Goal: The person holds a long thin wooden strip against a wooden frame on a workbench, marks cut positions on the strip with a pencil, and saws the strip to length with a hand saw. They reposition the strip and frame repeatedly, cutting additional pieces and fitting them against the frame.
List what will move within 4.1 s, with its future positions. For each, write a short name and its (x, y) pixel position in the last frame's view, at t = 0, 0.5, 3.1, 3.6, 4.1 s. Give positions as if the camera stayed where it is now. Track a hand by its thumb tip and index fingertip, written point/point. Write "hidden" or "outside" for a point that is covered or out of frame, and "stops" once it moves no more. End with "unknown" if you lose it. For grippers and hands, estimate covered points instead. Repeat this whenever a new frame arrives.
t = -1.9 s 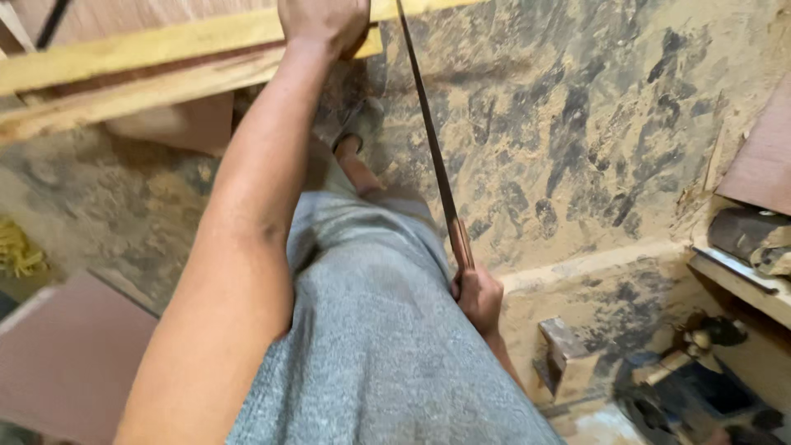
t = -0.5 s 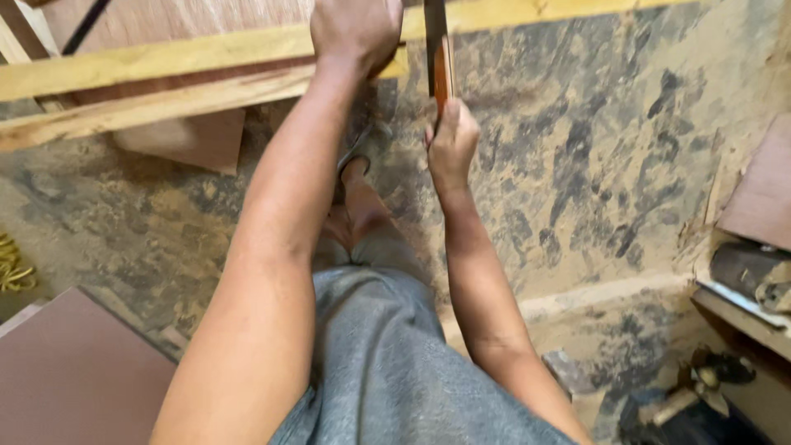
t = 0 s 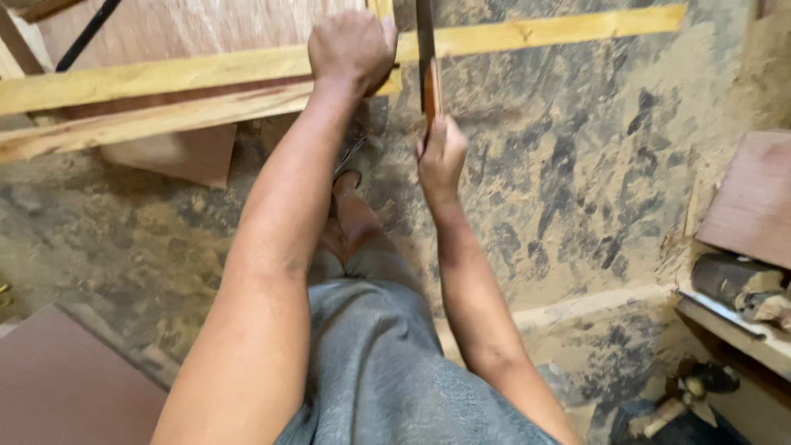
hand saw with orange handle: (428, 49) (424, 68) (431, 155) (430, 156) (431, 146)
right hand: (433, 143)/(425, 148) (426, 145)/(423, 155) (431, 221)/(432, 201) (430, 234)/(439, 199) (437, 226)/(443, 197)

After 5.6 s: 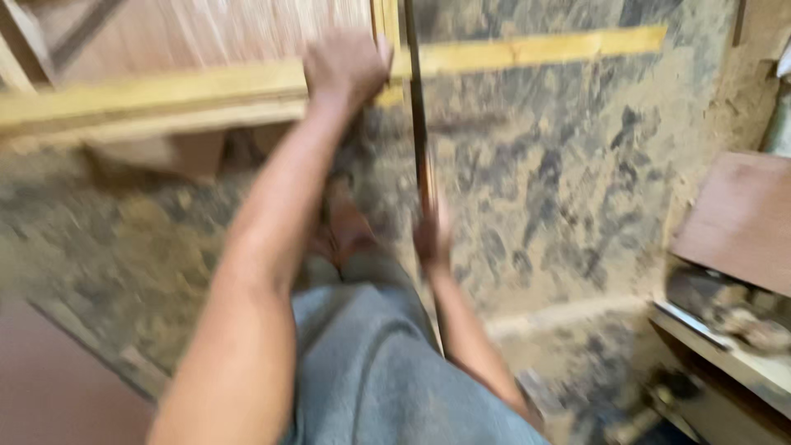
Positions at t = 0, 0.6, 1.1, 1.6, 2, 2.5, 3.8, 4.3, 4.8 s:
hand saw with orange handle: (419, 124) (421, 166) (419, 170) (421, 183) (419, 146) (419, 151) (425, 88) (415, 132) (410, 78)
long thin wooden strip: (284, 77) (282, 83) (281, 82) (286, 83) (284, 82) (283, 80) (175, 91) (146, 95) (124, 92)
left hand: (384, 33)/(363, 56) (383, 39)/(360, 59) (384, 39)/(360, 63) (385, 37)/(364, 57) (385, 37)/(363, 61) (386, 36)/(363, 55) (382, 34)/(361, 58) (364, 40)/(344, 58) (360, 37)/(341, 57)
right hand: (418, 203)/(423, 187) (423, 252)/(430, 218) (424, 254)/(420, 229) (429, 239)/(419, 236) (424, 223)/(425, 200) (425, 227)/(427, 198) (449, 178)/(431, 199) (429, 241)/(421, 250) (411, 179)/(404, 192)

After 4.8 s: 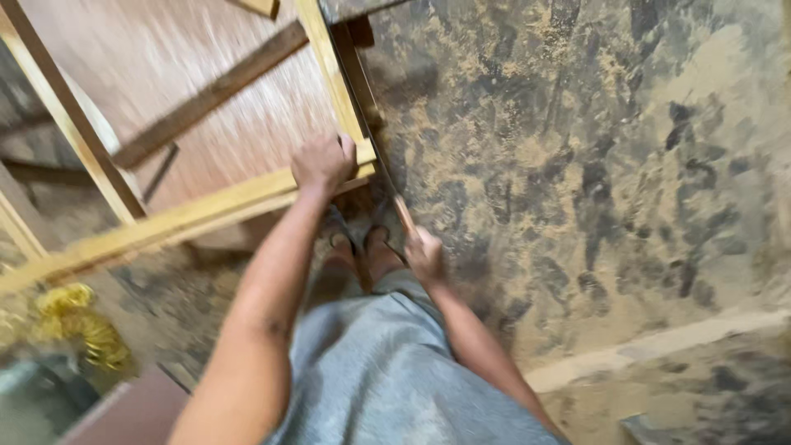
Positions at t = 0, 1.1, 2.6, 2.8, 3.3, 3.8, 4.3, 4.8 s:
hand saw with orange handle: (377, 155) (164, 4) (211, 49) stops
long thin wooden strip: (185, 210) (166, 215) (161, 234) (160, 235) (169, 234) (141, 244) (153, 245) (154, 243)
black pencil: (159, 174) (159, 174) (159, 174) (159, 174) (165, 175) (173, 163) (256, 193) (256, 205)
left hand: (346, 128)/(338, 145) (186, 203)/(147, 181) (147, 249)/(128, 240) (146, 251)/(128, 240) (147, 251)/(126, 244) (140, 254)/(125, 247) (137, 270)/(140, 246) (132, 263)/(135, 244)
right hand: (413, 230)/(414, 242) (286, 99)/(303, 83) (291, 198)/(294, 176) (291, 200)/(294, 177) (184, 188)/(181, 181) (197, 176)/(197, 166) (271, 204)/(267, 185) (270, 212)/(270, 197)

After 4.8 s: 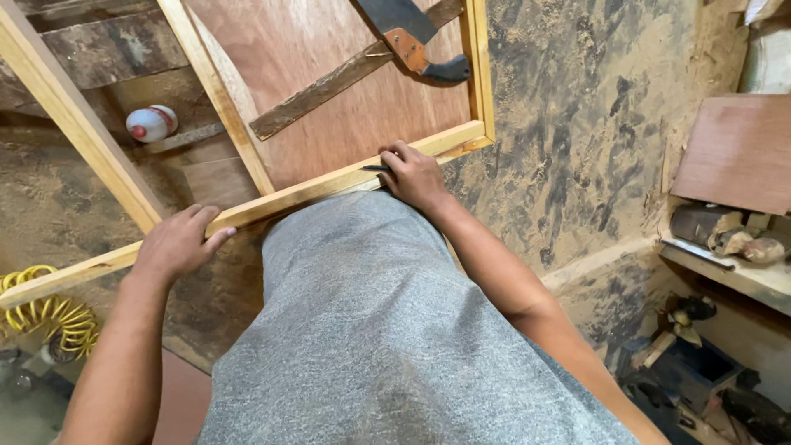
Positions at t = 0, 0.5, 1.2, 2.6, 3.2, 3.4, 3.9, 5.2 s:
hand saw with orange handle: (395, 17) (395, 17) (395, 17) (395, 17) (395, 17) (395, 17) (395, 17) (558, 149)
long thin wooden strip: (260, 208) (261, 206) (255, 209) (261, 210) (262, 211) (262, 211) (263, 211) (469, 110)
black pencil: (383, 168) (387, 162) (300, 144) (281, 147) (283, 147) (283, 148) (303, 136) (361, 158)
left hand: (231, 230)/(217, 210) (236, 221)/(224, 212) (249, 217)/(235, 210) (253, 220)/(240, 210) (255, 220)/(242, 210) (255, 221)/(242, 211) (252, 223)/(239, 213) (437, 133)/(430, 108)
right hand: (381, 174)/(384, 160) (380, 176)/(382, 155) (292, 146)/(292, 153) (280, 175)/(288, 180) (284, 176)/(291, 180) (283, 177)/(290, 181) (320, 130)/(327, 134) (522, 201)/(526, 204)

